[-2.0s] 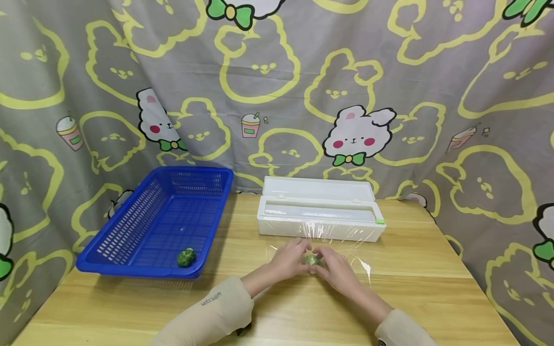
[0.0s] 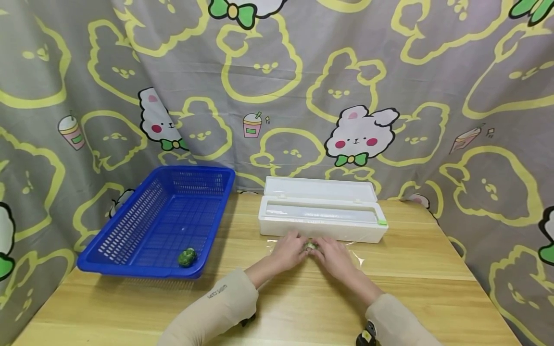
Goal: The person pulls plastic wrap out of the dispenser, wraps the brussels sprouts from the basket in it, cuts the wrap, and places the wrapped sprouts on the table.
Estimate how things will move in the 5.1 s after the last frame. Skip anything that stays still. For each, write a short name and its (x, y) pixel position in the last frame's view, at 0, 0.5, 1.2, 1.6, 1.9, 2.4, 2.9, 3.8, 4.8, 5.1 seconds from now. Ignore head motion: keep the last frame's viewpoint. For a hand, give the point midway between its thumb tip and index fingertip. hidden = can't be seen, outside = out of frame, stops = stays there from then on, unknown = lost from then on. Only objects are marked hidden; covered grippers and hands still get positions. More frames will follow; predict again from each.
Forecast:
clear plastic wrap sheet: (322, 243) (321, 242) (325, 254) (324, 255) (325, 254) (327, 255) (313, 252) stops
left hand: (309, 249) (310, 249) (312, 255) (312, 257) (312, 259) (313, 253) (354, 249) (397, 241) (389, 243) (378, 241)
right hand: (312, 249) (312, 248) (347, 226) (382, 216) (379, 221) (378, 222) (379, 222) (382, 226) (381, 224) (379, 221)

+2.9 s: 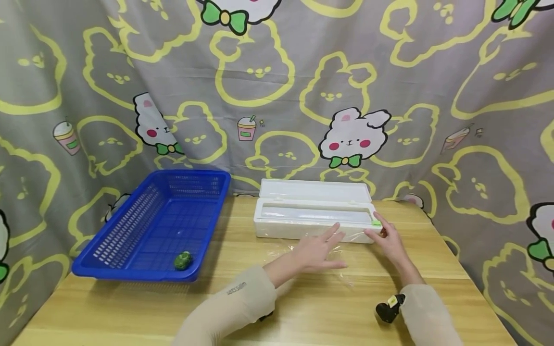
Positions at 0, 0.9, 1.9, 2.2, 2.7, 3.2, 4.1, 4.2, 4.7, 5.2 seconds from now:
clear plastic wrap sheet: (333, 267) (333, 267) (333, 267) (333, 267) (333, 267) (333, 267) (333, 267) (333, 267) (315, 250) (316, 249)
left hand: (348, 249) (390, 241) (383, 243) (371, 241) (289, 232) (267, 228) (266, 218) (268, 219) stops

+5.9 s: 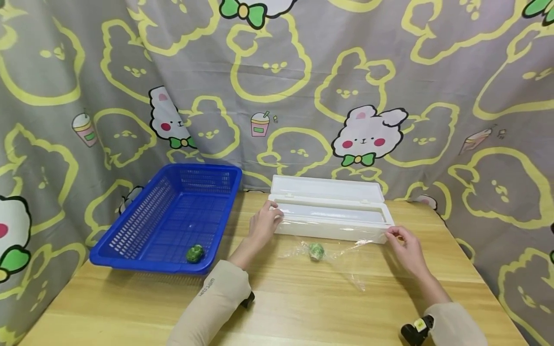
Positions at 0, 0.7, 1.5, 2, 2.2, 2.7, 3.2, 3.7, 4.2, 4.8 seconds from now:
left hand: (284, 219) (282, 229) (280, 243) (281, 247) (283, 251) (281, 253) (276, 251) (275, 251) (279, 252) (297, 248)
right hand: (390, 236) (388, 246) (380, 256) (369, 262) (366, 264) (366, 266) (371, 264) (370, 264) (369, 267) (365, 252)

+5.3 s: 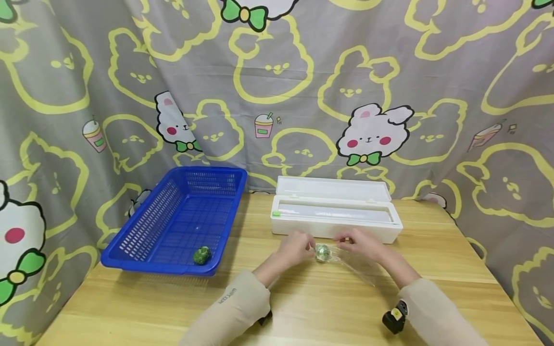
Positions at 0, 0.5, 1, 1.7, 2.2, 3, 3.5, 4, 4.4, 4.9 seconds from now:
green brussels sprout: (322, 253) (323, 251) (324, 251) (327, 258) (327, 266) (325, 271) (322, 277) stops
clear plastic wrap sheet: (332, 255) (330, 256) (330, 259) (332, 265) (329, 273) (326, 291) (325, 295) (324, 294) stops
left hand: (316, 254) (318, 255) (322, 255) (324, 260) (324, 268) (323, 272) (320, 279) stops
right hand: (338, 244) (330, 248) (327, 253) (330, 263) (330, 271) (329, 275) (325, 282) (330, 282) (327, 297) (321, 303)

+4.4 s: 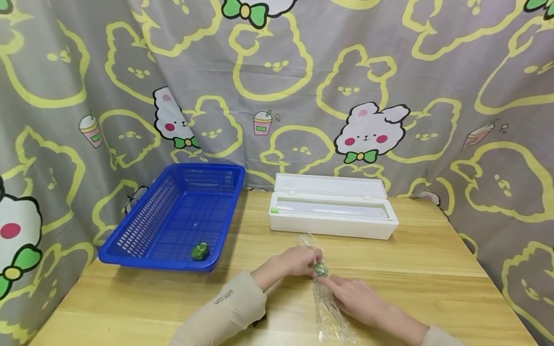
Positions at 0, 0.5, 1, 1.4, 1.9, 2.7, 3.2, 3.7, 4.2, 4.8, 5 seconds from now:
clear plastic wrap sheet: (323, 289) (320, 288) (320, 287) (321, 282) (317, 265) (320, 260) stops
right hand: (326, 291) (319, 298) (320, 304) (318, 289) (323, 273) (324, 268) (328, 259) (326, 270) (322, 267) (324, 269) (329, 265)

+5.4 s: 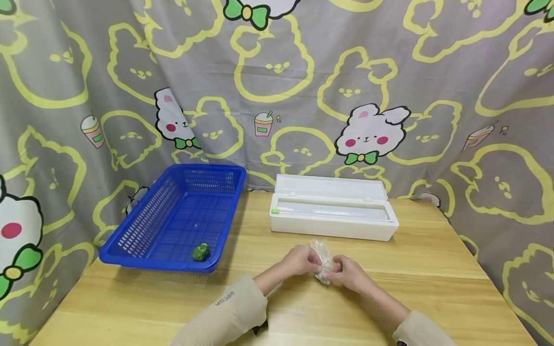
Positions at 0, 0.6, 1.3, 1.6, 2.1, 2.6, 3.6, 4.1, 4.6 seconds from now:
clear plastic wrap sheet: (323, 262) (325, 262) (324, 263) (324, 267) (321, 270) (322, 269) (325, 276) stops
left hand: (321, 271) (320, 273) (319, 273) (318, 269) (319, 272) (318, 259) (321, 276) stops

